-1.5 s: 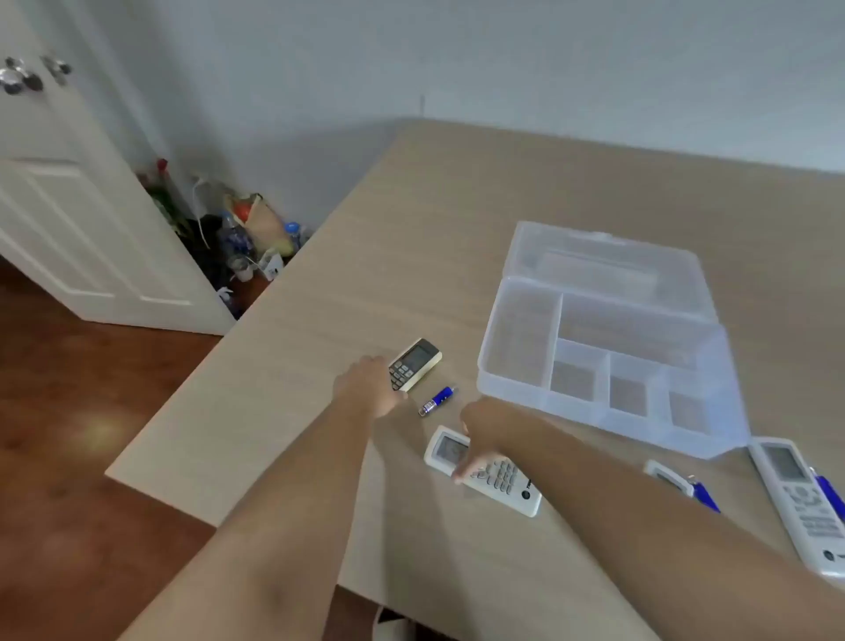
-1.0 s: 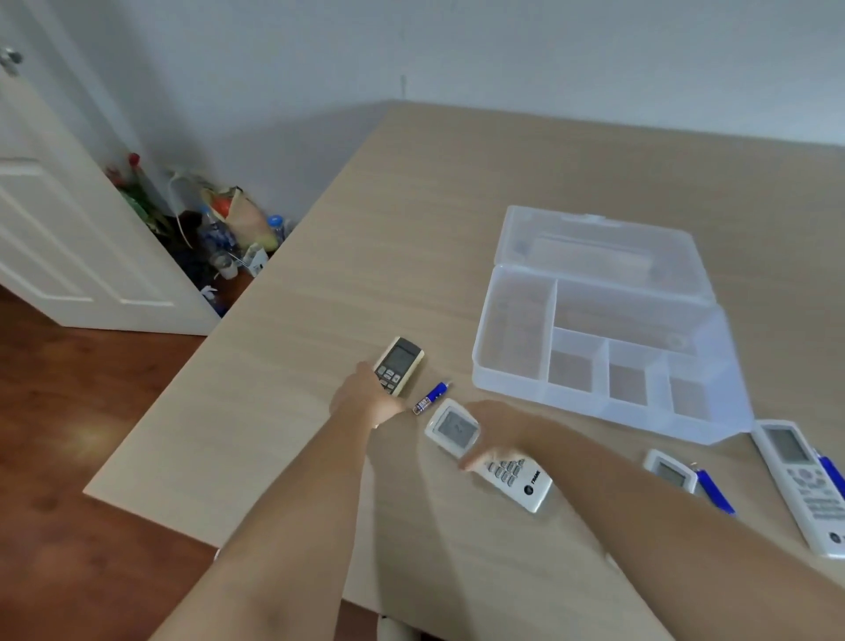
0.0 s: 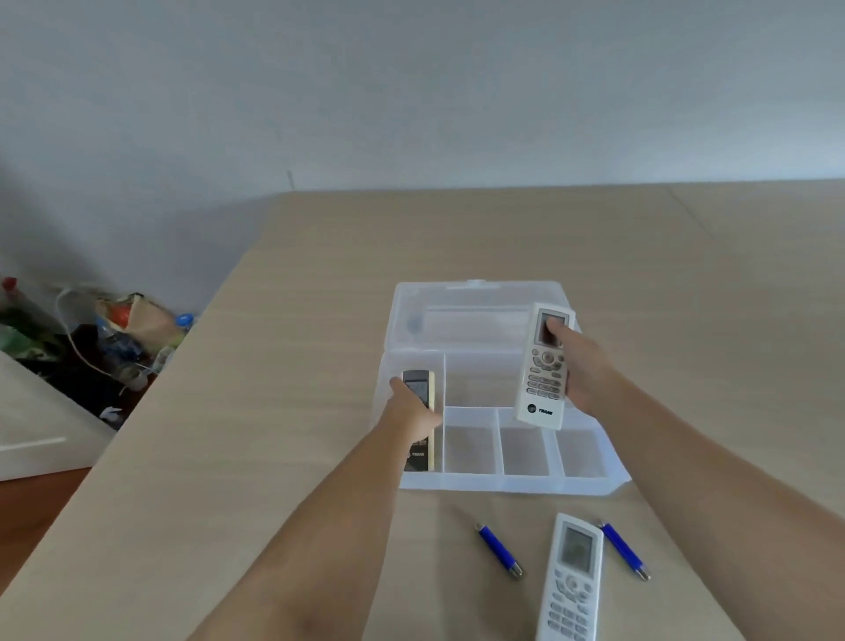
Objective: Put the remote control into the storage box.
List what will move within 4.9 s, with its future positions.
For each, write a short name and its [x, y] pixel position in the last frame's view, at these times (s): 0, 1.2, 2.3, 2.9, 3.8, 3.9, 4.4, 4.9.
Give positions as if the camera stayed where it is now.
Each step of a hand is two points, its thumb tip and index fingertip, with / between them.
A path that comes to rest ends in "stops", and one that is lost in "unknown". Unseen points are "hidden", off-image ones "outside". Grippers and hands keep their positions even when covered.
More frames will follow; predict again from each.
black and cream remote control: [419, 420] [422, 454] [414, 438] stops
white remote control: [545, 366] [512, 372] [503, 403] [503, 403] [503, 403] [503, 403] hidden hidden
white remote control: [572, 584] [572, 584] [572, 584] [590, 611] [468, 381] [446, 367] [413, 327] [426, 339]
white remote control: [694, 519] [694, 519] [694, 519] [685, 513] [593, 376] [568, 364] [498, 393] [496, 397]
left hand: [437, 414]/[400, 384] [451, 404]/[441, 411] [571, 452]/[553, 453] [593, 594]/[553, 505] [463, 331]/[470, 355] [440, 325]/[446, 340] [388, 310]/[396, 309] [401, 322]/[409, 321]
right hand: [543, 326]/[539, 337] [491, 355]/[477, 346] [649, 382]/[619, 374] [680, 539]/[694, 518] [592, 365]/[586, 361] [570, 351]/[561, 345] [487, 382]/[472, 375] [499, 379]/[473, 381]

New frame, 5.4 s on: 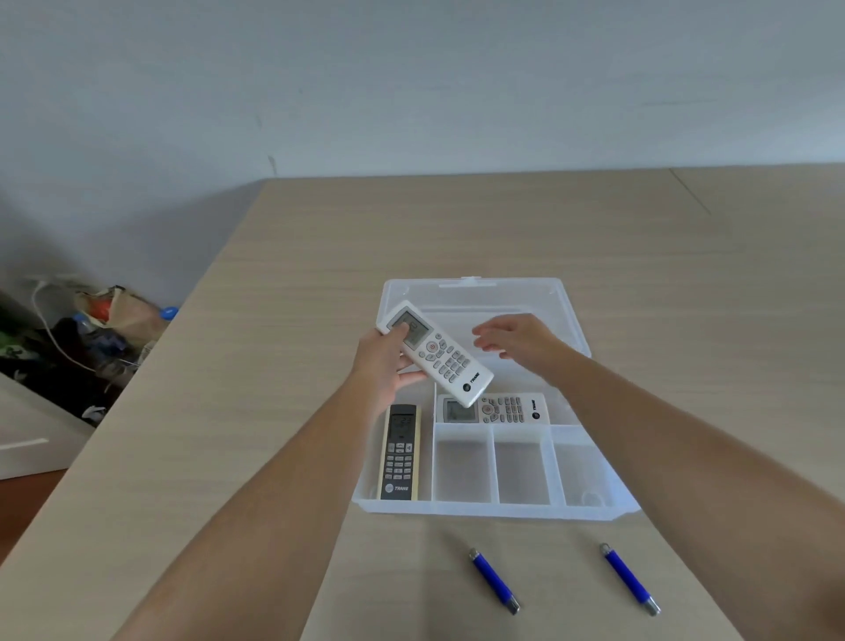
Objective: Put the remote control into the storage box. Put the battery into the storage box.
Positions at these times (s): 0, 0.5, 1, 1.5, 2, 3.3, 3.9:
white remote control: [436, 353] [493, 344] [480, 370] [484, 383] [475, 382] [494, 383] [494, 383]
blue battery: [494, 580] [494, 580] [494, 580] [494, 580] [494, 580] [505, 596] [585, 477]
blue battery: [630, 579] [630, 579] [630, 579] [630, 579] [630, 579] [617, 565] [661, 486]
left hand: [408, 332]/[415, 327] [454, 332]/[451, 342] [453, 422]/[438, 374] [447, 433]/[436, 380] [446, 434]/[436, 380] [501, 567]/[476, 575] [586, 471]/[575, 478]
right hand: [483, 337]/[473, 335] [492, 322]/[484, 324] [484, 354]/[473, 349] [514, 374]/[496, 382] [496, 380]/[481, 371] [620, 569]/[635, 580] [659, 476]/[652, 447]

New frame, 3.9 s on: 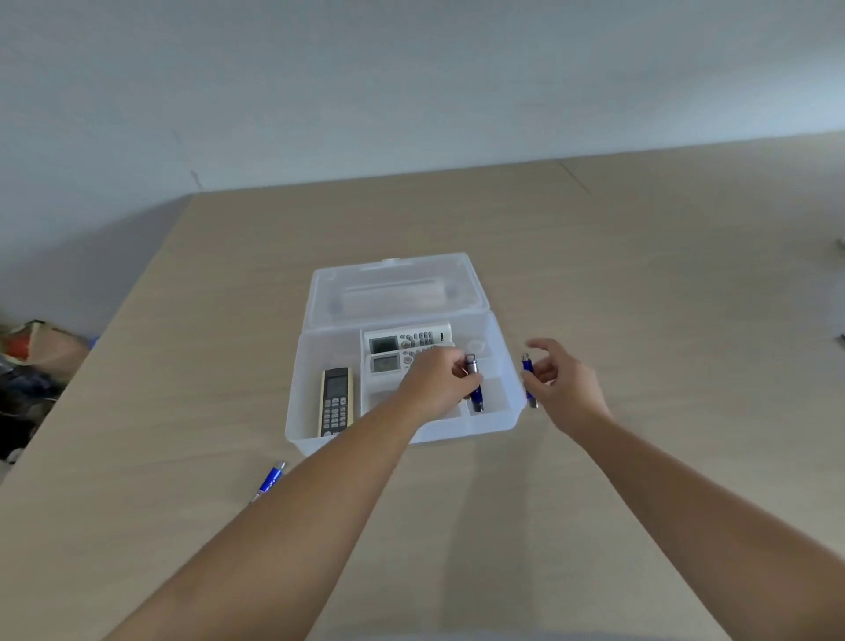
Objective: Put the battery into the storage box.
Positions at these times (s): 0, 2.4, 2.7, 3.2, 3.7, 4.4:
blue battery: [269, 481] [269, 481] [271, 479] [273, 475] [271, 365] [432, 370]
blue battery: [474, 383] [504, 398] stops
blue battery: [529, 381] hidden [495, 398] stops
blue battery: hidden [583, 394] [523, 349] [397, 378] [437, 357] [485, 396]
left hand: [473, 377]/[466, 385] [487, 389]/[484, 393] [413, 326]/[420, 332] [274, 475]/[244, 474] [272, 366]/[278, 374] [428, 349]/[429, 353]
right hand: [526, 373]/[519, 352] [579, 397]/[581, 405] [516, 339]/[514, 339] [393, 365]/[394, 363] [434, 338]/[434, 338] [481, 378]/[476, 377]

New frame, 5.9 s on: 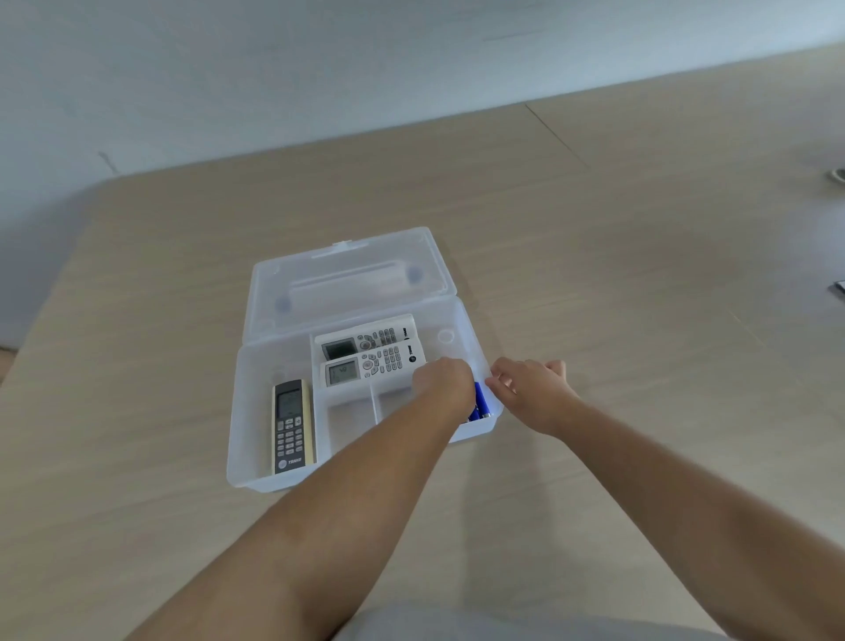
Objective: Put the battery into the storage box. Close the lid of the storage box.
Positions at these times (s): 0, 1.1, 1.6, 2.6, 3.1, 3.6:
clear plastic storage box with hinged lid: [357, 354] [357, 354] [360, 347] [340, 339] [363, 400] [361, 397]
left hand: [451, 395]/[459, 394] [438, 381]/[439, 370] [236, 314]/[232, 332] [152, 262]/[174, 262] [258, 428]/[261, 418] [356, 497]/[325, 424]
right hand: [493, 371]/[495, 381] [493, 361]/[498, 375] [432, 251]/[440, 272] [470, 214]/[459, 218] [479, 358]/[458, 343] [417, 507]/[391, 425]

